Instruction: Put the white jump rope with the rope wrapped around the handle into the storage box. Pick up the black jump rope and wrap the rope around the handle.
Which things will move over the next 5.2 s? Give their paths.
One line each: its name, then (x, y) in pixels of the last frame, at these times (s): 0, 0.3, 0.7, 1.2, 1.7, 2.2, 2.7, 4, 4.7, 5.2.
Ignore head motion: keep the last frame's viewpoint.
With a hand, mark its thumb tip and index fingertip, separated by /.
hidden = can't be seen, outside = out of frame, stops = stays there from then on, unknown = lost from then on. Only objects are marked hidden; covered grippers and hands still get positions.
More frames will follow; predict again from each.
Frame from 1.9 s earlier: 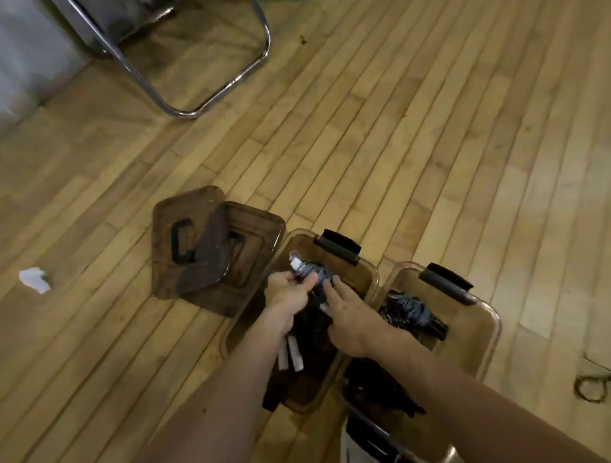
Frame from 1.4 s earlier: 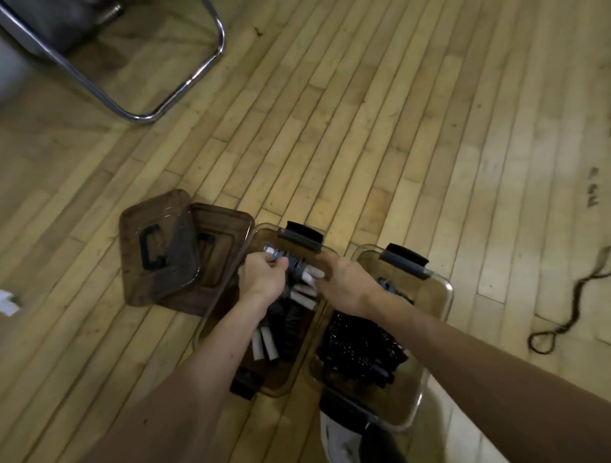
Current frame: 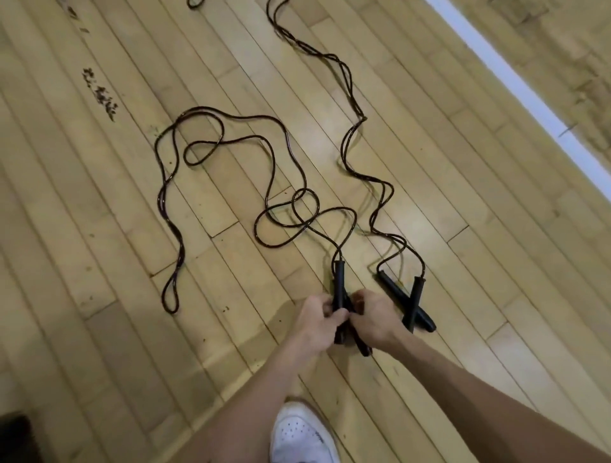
black jump rope: (345, 310) (334, 324) hidden hidden hidden hidden hidden hidden hidden hidden
left hand: (345, 307)/(343, 305) (361, 358)/(331, 299) unknown
right hand: (345, 309)/(349, 302) (326, 295)/(314, 322) unknown

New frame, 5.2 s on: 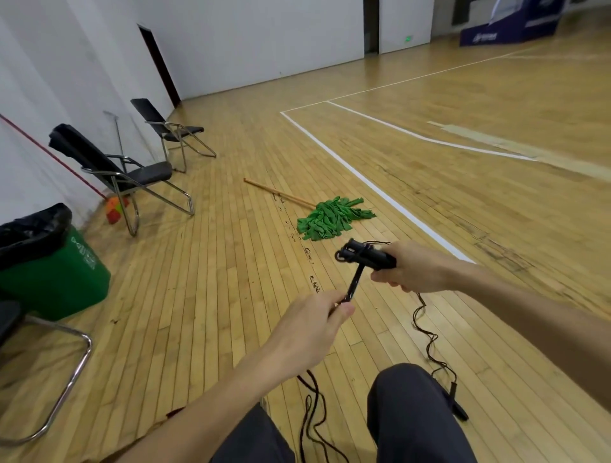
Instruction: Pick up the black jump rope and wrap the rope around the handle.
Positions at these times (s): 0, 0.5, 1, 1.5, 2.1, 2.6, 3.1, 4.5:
black jump rope: (366, 256) (348, 302) (327, 345) (305, 338) (290, 287) (305, 240) (324, 255) (324, 359)
left hand: (354, 301)/(355, 304) (339, 299)/(339, 277) (339, 306)/(331, 307) (314, 290)/(314, 307) (311, 280)/(310, 279) (298, 267)/(314, 301) (320, 290)/(321, 304) (336, 281)/(292, 309)
right hand: (368, 273)/(377, 276) (363, 319)/(368, 317) (348, 361)/(357, 358) (320, 358)/(335, 356) (313, 326)/(308, 309) (314, 268)/(319, 262) (333, 267)/(345, 263) (337, 378)/(354, 372)

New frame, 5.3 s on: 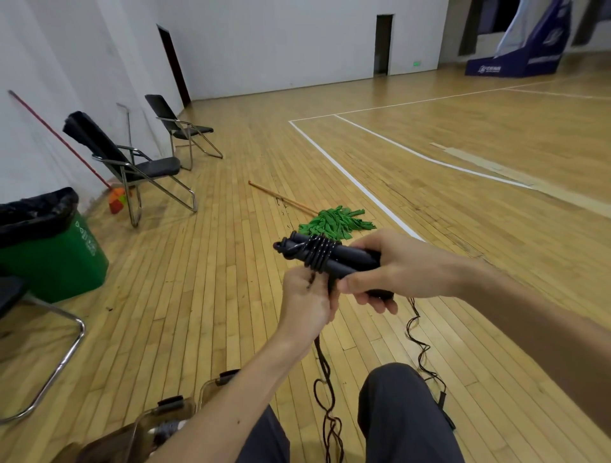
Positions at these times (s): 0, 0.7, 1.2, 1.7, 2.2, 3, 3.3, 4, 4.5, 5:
black jump rope: (329, 258) (344, 253) (355, 261) (344, 305) (332, 333) (335, 268) (350, 245) (353, 279) (353, 329) (344, 340)
left hand: (325, 263)/(347, 277) (341, 280)/(354, 296) (349, 292)/(341, 311) (339, 293)/(331, 290) (345, 294)/(347, 301) (340, 281)/(357, 283) (357, 276)/(373, 290) (342, 296)/(336, 284) (362, 320)/(360, 305) (363, 313)/(358, 311)
right hand: (338, 283)/(345, 283) (353, 265)/(358, 259) (364, 270)/(369, 264) (353, 319)/(362, 318) (348, 349)/(365, 347) (346, 287)/(354, 296) (358, 264)/(370, 272) (358, 289)/(370, 294) (364, 344)/(379, 344) (346, 342)/(385, 354)

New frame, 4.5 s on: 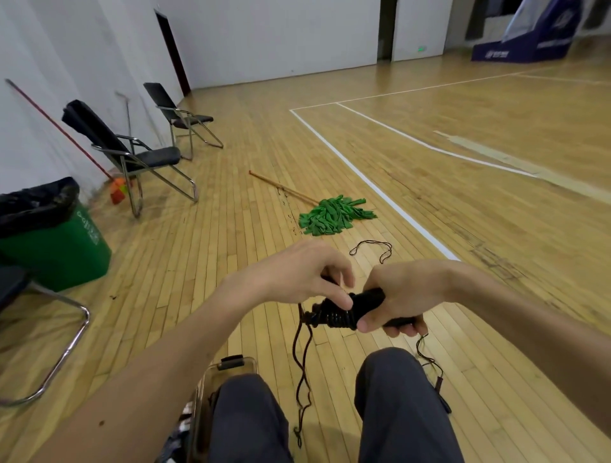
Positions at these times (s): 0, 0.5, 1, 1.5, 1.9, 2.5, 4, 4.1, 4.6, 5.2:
black jump rope: (346, 311) (336, 321) (338, 298) (355, 243) (364, 246) (362, 279) (331, 281) (330, 276) (333, 250) (346, 256)
left hand: (355, 303)/(353, 288) (356, 295)/(351, 293) (370, 264)/(369, 285) (360, 282)/(369, 275) (360, 280)/(361, 283) (347, 294)/(347, 279) (348, 266)/(354, 272) (347, 256)/(350, 267) (330, 260)/(351, 265) (356, 288)/(349, 289)
right hand: (356, 325)/(371, 326) (337, 322)/(375, 334) (343, 301)/(371, 320) (351, 242)/(364, 270) (368, 267)/(379, 271) (373, 295)/(380, 283) (355, 325)/(352, 316) (357, 312)/(349, 305) (352, 271)/(357, 261) (361, 270)/(367, 263)

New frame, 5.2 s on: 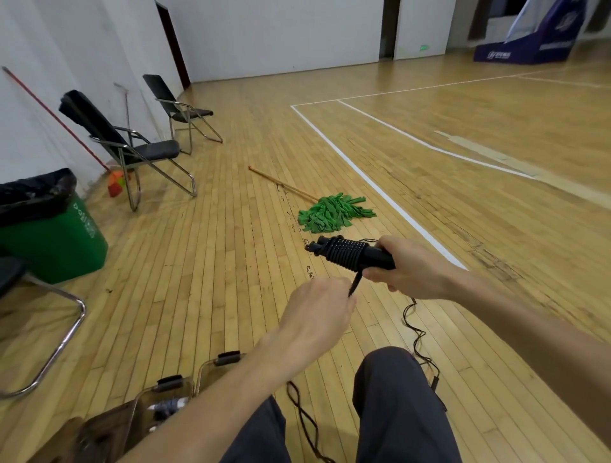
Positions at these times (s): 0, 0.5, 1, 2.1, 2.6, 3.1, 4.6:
black jump rope: (349, 254) (335, 330) (332, 319) (367, 249) (376, 257) (333, 327) (332, 276)
left hand: (359, 287)/(352, 287) (364, 309)/(351, 296) (363, 281)/(353, 281) (357, 252)/(358, 267) (362, 297)/(354, 299) (378, 326)/(363, 297) (325, 279)/(329, 279)
right hand: (364, 269)/(370, 262) (357, 338)/(365, 336) (357, 347)/(353, 331) (353, 303)/(355, 283) (371, 302)/(372, 288) (356, 365)/(359, 354) (337, 319)/(324, 286)

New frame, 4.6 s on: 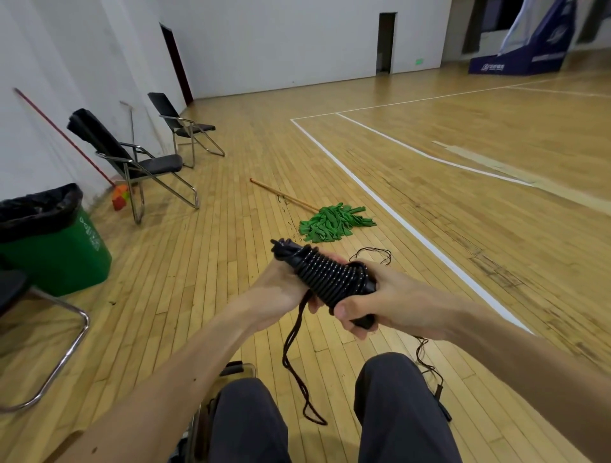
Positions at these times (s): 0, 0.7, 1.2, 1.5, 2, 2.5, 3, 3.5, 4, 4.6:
black jump rope: (328, 279) (340, 269) (364, 252) (357, 275) (327, 331) (326, 332) (347, 255) (360, 251) (350, 295) (326, 341)
left hand: (323, 282)/(327, 283) (331, 279)/(336, 299) (337, 293)/(334, 299) (344, 292)/(339, 287) (338, 303)/(337, 294) (346, 300)/(342, 287) (332, 264)/(341, 281) (344, 285)/(346, 292) (342, 292)/(344, 284) (346, 332)/(332, 304)
right hand: (333, 318)/(321, 288) (360, 252)/(341, 276) (364, 241)/(366, 258) (355, 258)/(360, 289) (337, 277)/(333, 349) (322, 325)/(331, 340) (350, 253)/(343, 271) (354, 240)/(357, 258) (333, 278)/(350, 297) (324, 353)/(337, 343)

